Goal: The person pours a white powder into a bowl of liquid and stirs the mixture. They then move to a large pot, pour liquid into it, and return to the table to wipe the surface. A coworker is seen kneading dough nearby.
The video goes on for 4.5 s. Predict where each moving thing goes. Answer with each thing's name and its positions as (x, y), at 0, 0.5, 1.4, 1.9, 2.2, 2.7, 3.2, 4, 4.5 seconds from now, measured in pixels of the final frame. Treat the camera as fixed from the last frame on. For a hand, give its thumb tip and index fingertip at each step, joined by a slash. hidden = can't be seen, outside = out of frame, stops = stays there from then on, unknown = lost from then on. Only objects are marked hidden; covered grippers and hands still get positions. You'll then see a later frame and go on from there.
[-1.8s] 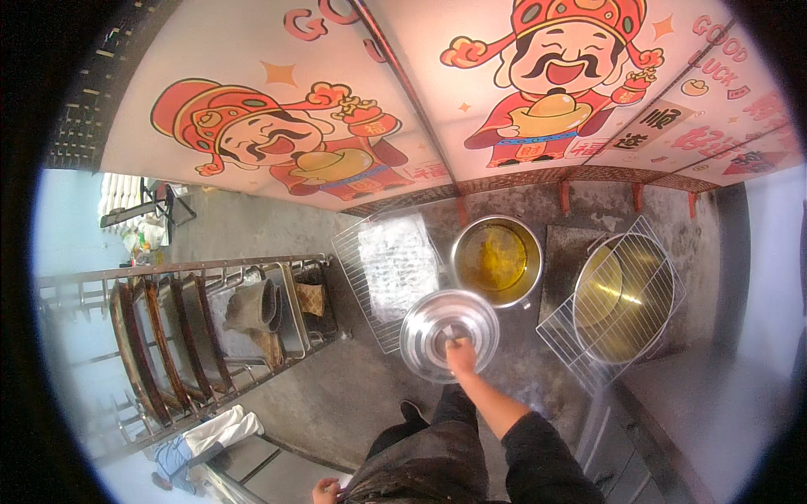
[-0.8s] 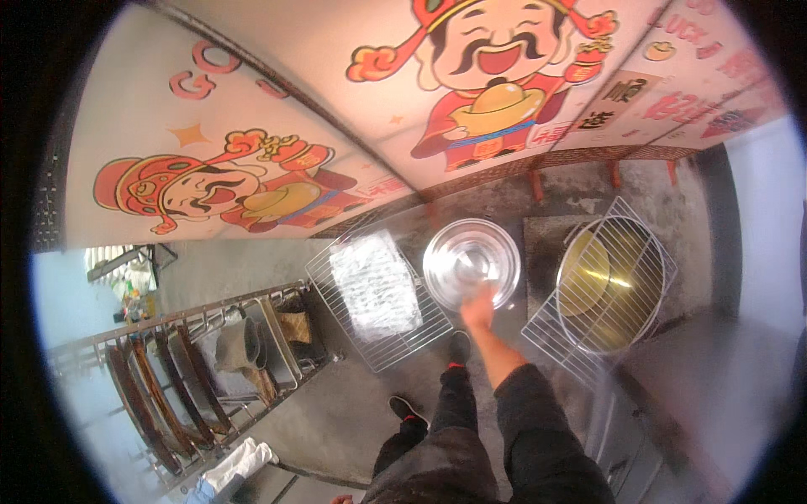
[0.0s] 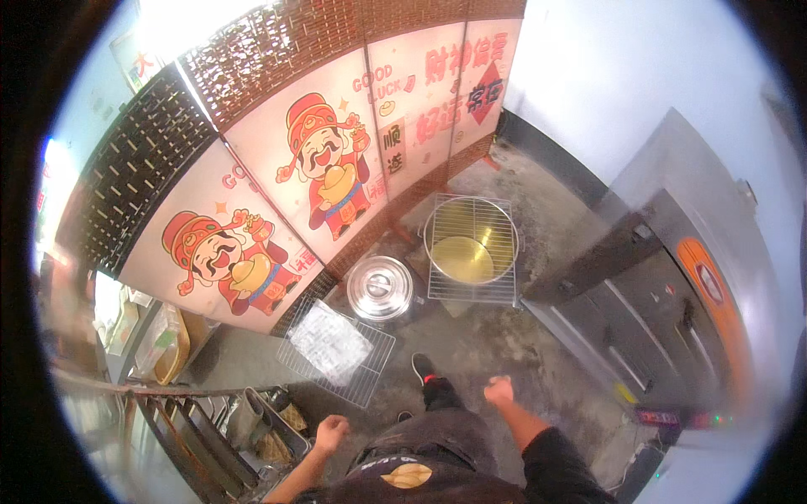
rectangular wire rack: (472, 251) (472, 251) (472, 251) (472, 251) (471, 251) (467, 245) (391, 289) (336, 355) (342, 344)
left hand: (344, 422)/(346, 421) (375, 434)/(373, 434) (448, 390)/(441, 389) (405, 366)/(404, 370) (421, 310)/(416, 310) (432, 290)/(434, 296) (365, 362)/(372, 366) (347, 412)/(353, 414) (345, 357)/(337, 357)
right hand: (487, 390)/(490, 383) (485, 465)/(486, 468) (507, 448)/(507, 449) (532, 361)/(532, 361) (515, 298)/(519, 302) (522, 288)/(517, 296) (454, 310)/(456, 317) (384, 351)/(389, 340) (491, 308)/(496, 303)

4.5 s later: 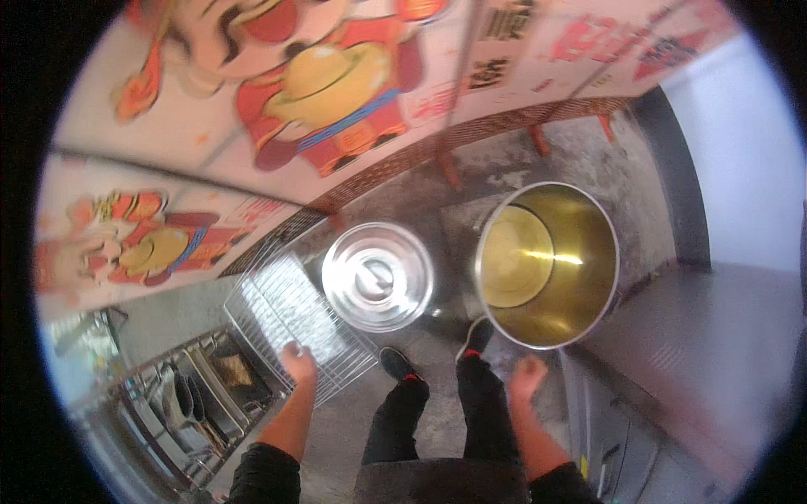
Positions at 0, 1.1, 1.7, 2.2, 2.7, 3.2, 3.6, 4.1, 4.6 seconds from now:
large steel stockpot: (547, 265) (567, 308) outside outside outside outside outside outside outside
left hand: (303, 349)/(294, 342) (444, 219)/(441, 223) (564, 482)/(547, 463) outside outside outside outside outside outside
right hand: (522, 360)/(530, 355) (635, 357)/(619, 366) outside outside outside outside outside stops

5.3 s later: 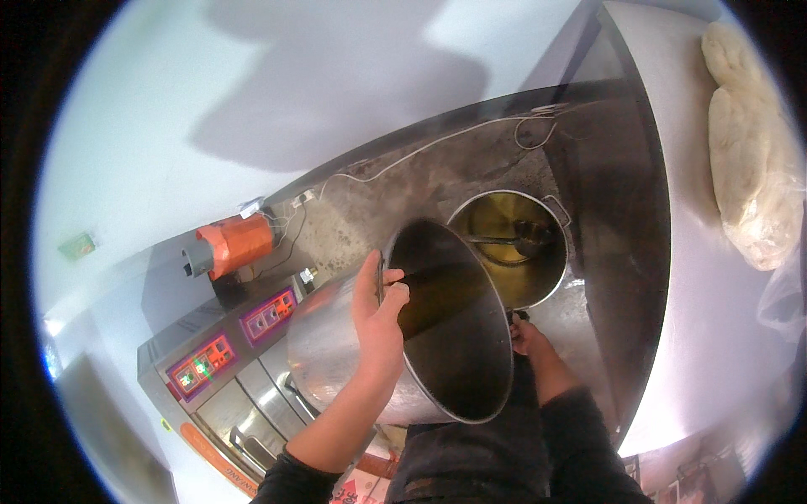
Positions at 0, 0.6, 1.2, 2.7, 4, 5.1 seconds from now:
large steel stockpot: (410, 330) (412, 326) (411, 327) (406, 326) (406, 328) (419, 346)
left hand: (398, 287)/(380, 255) (408, 276)/(389, 245) (419, 277)/(396, 244) (437, 279)/(419, 236) (445, 276)/(427, 232) (320, 369)/(316, 354)

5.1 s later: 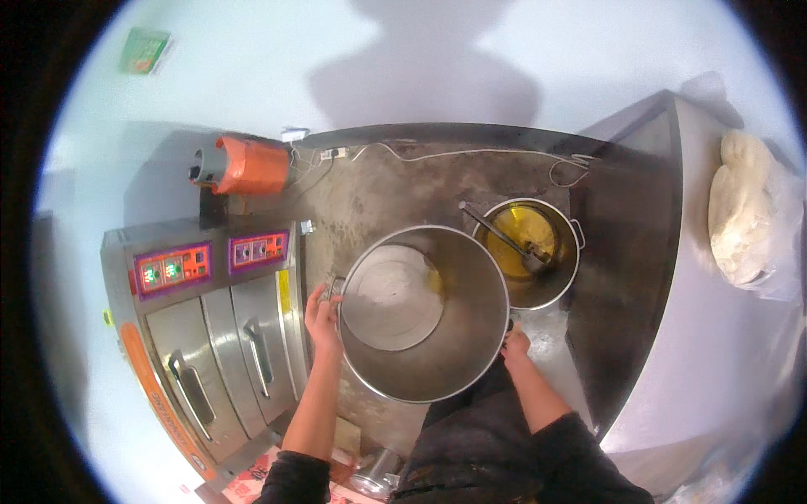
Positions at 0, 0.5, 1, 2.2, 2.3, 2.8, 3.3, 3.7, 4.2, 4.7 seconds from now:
rectangular wire rack: hidden hidden (421, 496) (421, 496) (421, 496) (421, 496) (421, 496) (430, 482) (422, 498) (326, 480)
large steel stockpot: (424, 314) (395, 360) (338, 462) (313, 463) (314, 460) stops
left hand: (325, 302)/(324, 286) (312, 383)/(316, 377) (342, 483)/(342, 481) (342, 486)/(342, 483) (341, 484)/(343, 481) (342, 476)/(346, 474) (411, 468)/(416, 467) (451, 466)/(461, 462) (440, 484)/(448, 482) (357, 484)/(366, 487)
right hand: (517, 320)/(505, 333) (491, 335)/(489, 348) (326, 448)/(330, 444) (284, 440)/(285, 436) (285, 437)/(286, 433) (288, 427)/(285, 424) (369, 485)/(371, 487) (400, 460)/(397, 456) (390, 474)/(390, 471) (312, 447)/(317, 448)

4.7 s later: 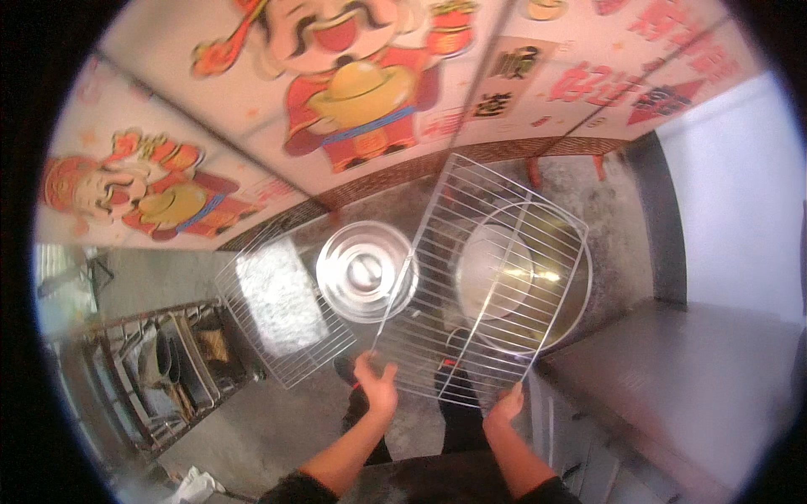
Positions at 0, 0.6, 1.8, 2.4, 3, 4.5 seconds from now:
rectangular wire rack: (479, 283) (522, 275) hidden hidden hidden hidden
left hand: (393, 366)/(372, 352) (448, 351)/(417, 334) outside outside outside outside
right hand: (519, 382)/(508, 392) (546, 358)/(542, 364) outside outside outside outside

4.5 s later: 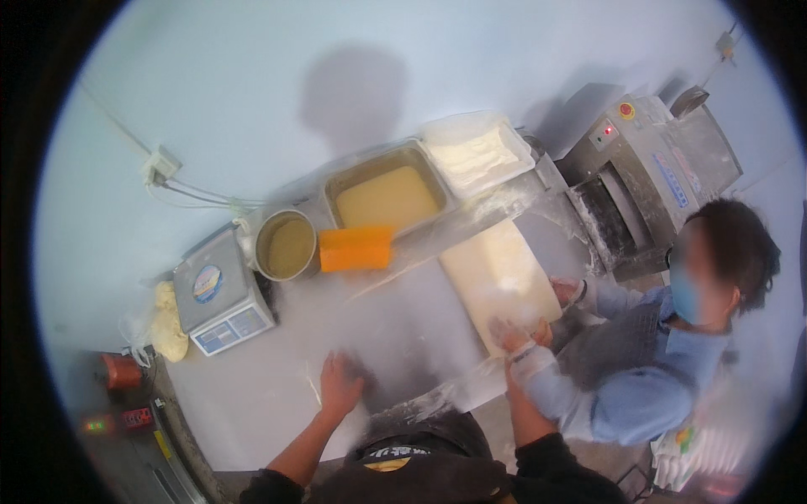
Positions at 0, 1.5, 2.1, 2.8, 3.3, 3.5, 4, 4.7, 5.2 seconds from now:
left hand: (361, 381)/(341, 353) (334, 422)/(307, 396) (368, 383)/(336, 360) (343, 362)/(330, 331) unknown
right hand: (514, 329)/(533, 316) (429, 381)/(445, 358) (373, 388)/(384, 365) (393, 396)/(396, 369) (391, 361)/(406, 336) (367, 365)/(377, 340) (396, 271)/(422, 249) (348, 350)/(341, 321) (409, 376)/(413, 350)

